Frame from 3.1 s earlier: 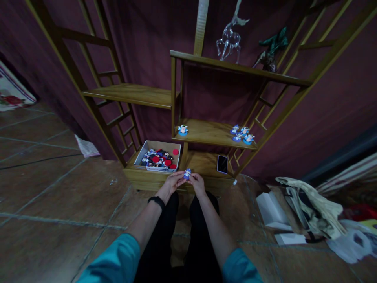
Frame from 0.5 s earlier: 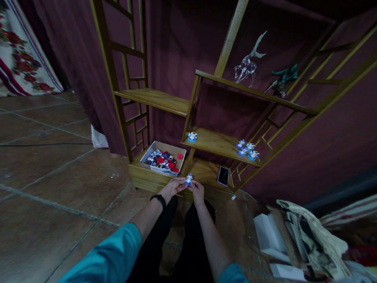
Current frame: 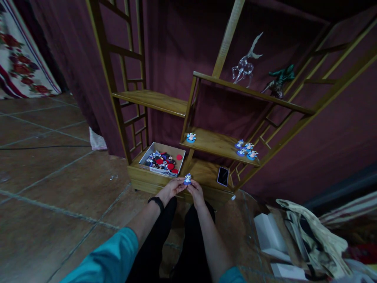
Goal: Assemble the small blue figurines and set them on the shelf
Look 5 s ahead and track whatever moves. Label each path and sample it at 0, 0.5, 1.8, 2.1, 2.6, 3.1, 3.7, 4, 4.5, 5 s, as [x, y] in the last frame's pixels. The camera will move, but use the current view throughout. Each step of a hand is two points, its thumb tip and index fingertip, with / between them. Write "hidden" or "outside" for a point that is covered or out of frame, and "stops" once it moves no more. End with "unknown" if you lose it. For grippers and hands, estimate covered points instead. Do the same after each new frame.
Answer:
left hand: [186, 181]/[186, 180] [188, 182]/[188, 180] [188, 182]/[189, 177] [188, 184]/[190, 179] [189, 183]/[190, 178] [189, 185]/[190, 178] [190, 187]/[190, 180] [191, 190]/[190, 182] [192, 191]/[191, 182] [191, 188]/[191, 181]

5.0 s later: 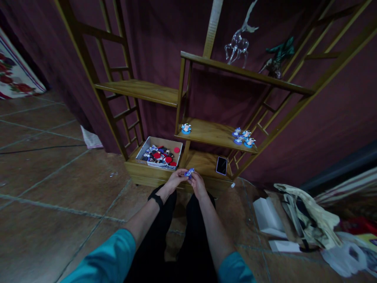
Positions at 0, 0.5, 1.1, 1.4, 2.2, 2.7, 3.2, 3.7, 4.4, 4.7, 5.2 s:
left hand: [189, 179]/[188, 173] [187, 174]/[187, 171] [185, 172]/[187, 171] [187, 174]/[188, 171] [181, 170]/[186, 174] [183, 170]/[187, 177] [191, 177]/[192, 175] [189, 178]/[189, 176] [187, 174]/[186, 174] [186, 173]/[185, 173] [185, 172]/[185, 172]

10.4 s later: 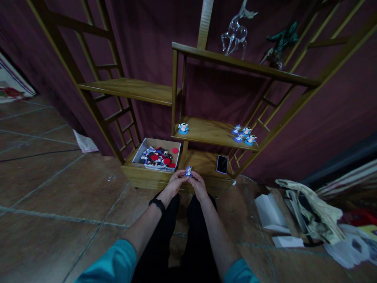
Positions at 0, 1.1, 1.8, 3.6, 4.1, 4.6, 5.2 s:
left hand: [189, 178]/[188, 172] [186, 175]/[187, 171] [184, 172]/[186, 173] [183, 171]/[187, 175] [187, 175]/[187, 171] stops

